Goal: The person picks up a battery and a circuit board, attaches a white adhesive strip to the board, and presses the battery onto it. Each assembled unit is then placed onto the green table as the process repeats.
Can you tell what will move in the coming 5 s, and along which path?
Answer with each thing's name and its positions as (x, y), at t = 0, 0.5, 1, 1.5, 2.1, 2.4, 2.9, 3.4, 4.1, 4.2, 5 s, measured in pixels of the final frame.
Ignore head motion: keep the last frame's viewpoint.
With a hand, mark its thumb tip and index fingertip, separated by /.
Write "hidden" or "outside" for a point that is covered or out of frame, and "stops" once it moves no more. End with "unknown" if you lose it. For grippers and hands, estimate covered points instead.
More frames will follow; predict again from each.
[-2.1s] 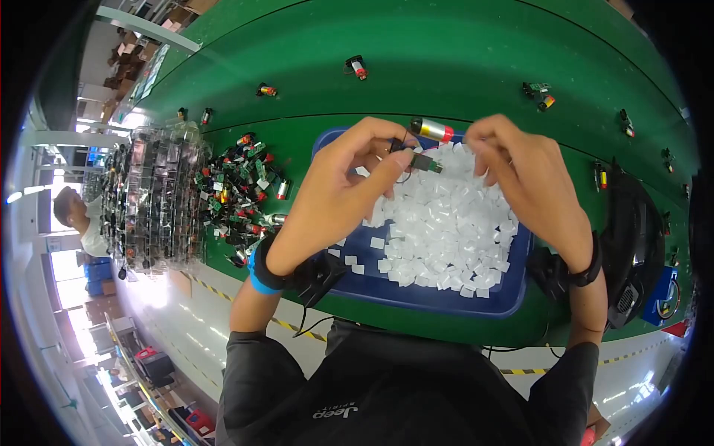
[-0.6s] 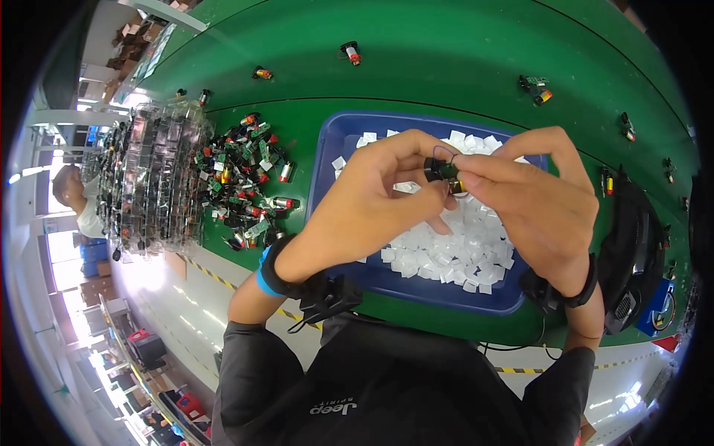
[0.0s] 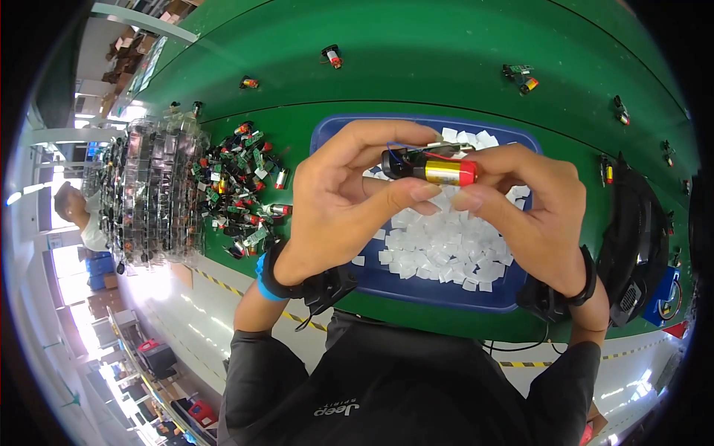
battery and circuit board unit: (433, 165) (439, 174) (393, 76) (349, 71) stops
battery and circuit board unit: (521, 78) (521, 78) (521, 78) (457, 75) (304, 185) (326, 196) (314, 196) (267, 195) (296, 213) (295, 212) (310, 207)
left hand: (429, 188)/(424, 126) (432, 190)/(433, 147) (394, 75)/(385, 71) (392, 149)/(396, 113) (383, 198)/(385, 200) (381, 198)/(389, 178) (403, 216)/(415, 186) (388, 187)/(401, 168) (381, 191)/(408, 181) (383, 191)/(411, 179) (405, 231)/(421, 188)
right hand: (457, 202)/(458, 171) (454, 185)/(445, 183) (523, 91)/(524, 79) (495, 91)/(502, 81) (460, 219)/(432, 192) (459, 217)/(438, 200) (439, 212)/(442, 194) (441, 162)/(438, 133) (427, 224)/(412, 214) (429, 221)/(416, 215) (423, 212)/(418, 201)

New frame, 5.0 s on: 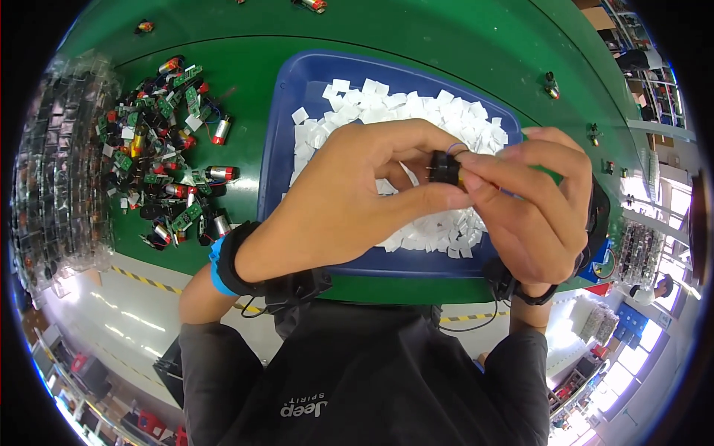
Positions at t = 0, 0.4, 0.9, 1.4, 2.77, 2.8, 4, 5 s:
battery and circuit board unit: (450, 169) (480, 163) (478, 164) (474, 164) (449, 192) (449, 194) outside outside
battery and circuit board unit: (551, 86) (551, 86) (551, 86) (551, 86) (551, 86) (551, 86) (502, 91) (487, 116)
left hand: (448, 202)/(462, 154) (453, 187)/(466, 122) (453, 193)/(468, 131) (450, 189)/(467, 129) (439, 212)/(438, 182) (438, 214)/(437, 183) (450, 105)/(458, 60) (458, 211)/(461, 171)
right hand: (471, 182)/(488, 171) (472, 223)/(509, 184) (476, 191)/(485, 164) (476, 186)/(481, 162) (459, 188)/(469, 176) (459, 189)/(469, 175) (521, 113)/(530, 108) (508, 167)/(522, 141)

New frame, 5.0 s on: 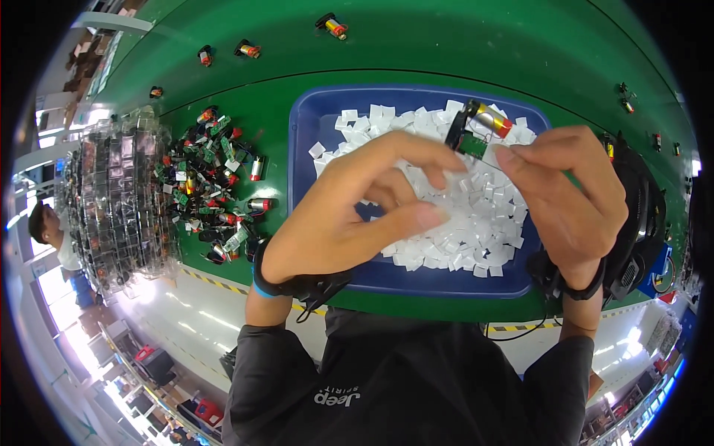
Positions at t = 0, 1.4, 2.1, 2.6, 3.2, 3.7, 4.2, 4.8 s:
battery and circuit board unit: (477, 128) (415, 146) (436, 176) (436, 184) (415, 207) (416, 201) (430, 193) (432, 179)
left hand: (444, 239)/(451, 195) (415, 191)/(406, 138) (429, 195)/(420, 165) (422, 192)/(424, 181) (407, 179)/(422, 177) (415, 166)/(429, 186) (415, 179)/(440, 175) (433, 207)/(439, 160)
right hand: (513, 183)/(517, 153) (486, 170)/(477, 151) (473, 188)/(466, 158) (467, 196)/(462, 162) (453, 208)/(441, 199) (451, 225)/(440, 215) (462, 214)/(452, 203) (459, 202)/(450, 184)

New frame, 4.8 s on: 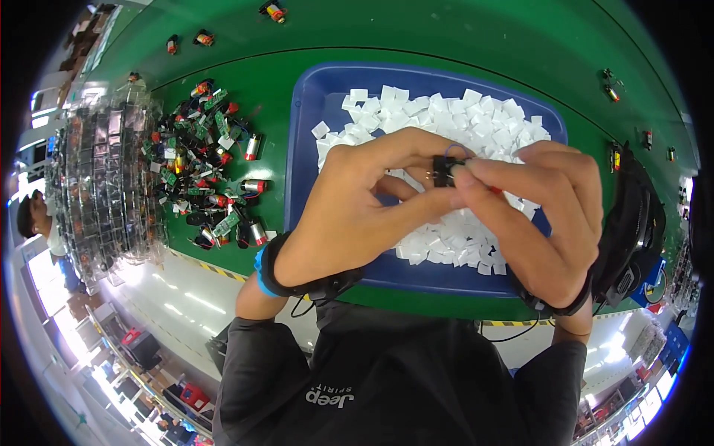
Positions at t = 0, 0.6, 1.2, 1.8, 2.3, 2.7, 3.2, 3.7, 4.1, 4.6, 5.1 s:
battery and circuit board unit: (457, 174) (459, 171) (463, 176) (548, 125) (562, 155) (378, 9) (319, 22) stops
battery and circuit board unit: hidden hidden hidden hidden hidden hidden (218, 196) (428, 183) (449, 190) (462, 185) (479, 150)
left hand: (450, 203)/(459, 154) (440, 196)/(450, 139) (448, 192)/(474, 145) (551, 130)/(545, 125) (567, 158)/(536, 167) (383, 6)/(364, 23) (233, 191)/(226, 176) (363, 221)/(383, 220) (396, 224)/(448, 236) (411, 264)/(445, 259) (484, 182)/(460, 160)
right hand: (477, 200)/(475, 181) (468, 208)/(477, 173) (479, 193)/(478, 191) (552, 181)/(576, 172) (550, 174)/(572, 175) (538, 148)/(553, 120) (516, 152)/(526, 143) (450, 242)/(427, 225) (473, 239)/(434, 220) (501, 203)/(458, 201) (522, 192)/(513, 165)

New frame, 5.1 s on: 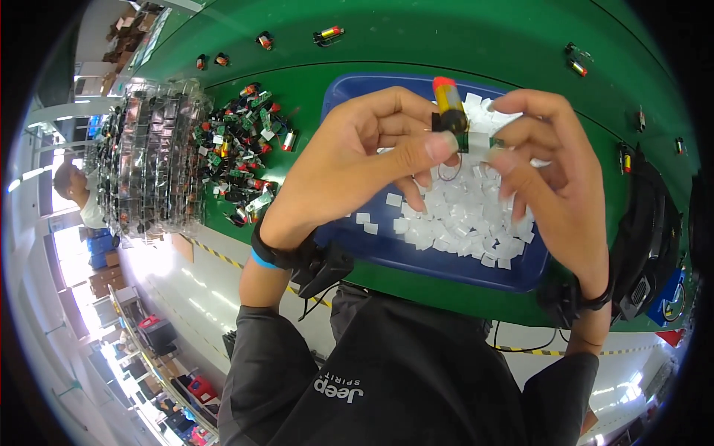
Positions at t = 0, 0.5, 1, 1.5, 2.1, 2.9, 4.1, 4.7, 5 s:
battery and circuit board unit: (455, 123) (468, 125) (465, 107) (473, 118) (459, 91) (463, 96) (479, 163) (490, 147) (489, 157)
left hand: (454, 141)/(446, 135) (466, 151)/(458, 137) (468, 129)/(456, 124) (475, 147)/(462, 131) (466, 118)/(454, 100) (459, 113)/(459, 107) (451, 186)/(481, 146) (470, 190)/(483, 135) (476, 185)/(475, 144)
right hand: (498, 157)/(488, 136) (497, 162)/(504, 145) (509, 143)/(517, 128) (504, 140)/(507, 132) (511, 136)/(492, 107) (491, 169)/(475, 124) (511, 166)/(500, 131) (518, 156)/(510, 125) (522, 164)/(520, 141)

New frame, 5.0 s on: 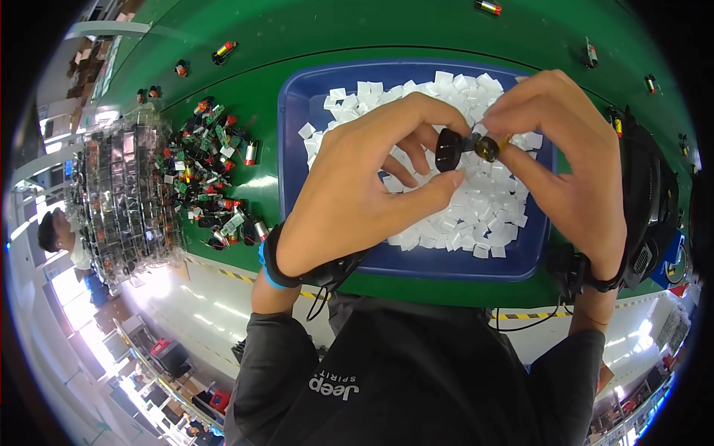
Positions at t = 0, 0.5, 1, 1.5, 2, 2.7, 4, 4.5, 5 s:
battery and circuit board unit: (469, 147) (475, 199) (446, 164) (465, 147) (471, 144) (495, 146) (504, 145) (522, 115) (527, 133)
left hand: (456, 182)/(451, 134) (444, 177)/(445, 154) (396, 99)/(444, 127) (444, 152)/(458, 122) (463, 173)/(471, 117) (448, 150)/(447, 119) (460, 171)/(483, 163) (489, 213)/(516, 158) (438, 170)/(440, 96)
right hand: (507, 150)/(504, 127) (491, 202)/(511, 175) (477, 206)/(490, 175) (490, 168)/(495, 142) (498, 157)/(502, 140) (502, 171)/(531, 127) (509, 176)/(538, 163) (525, 140)/(552, 97) (515, 154)/(545, 104)

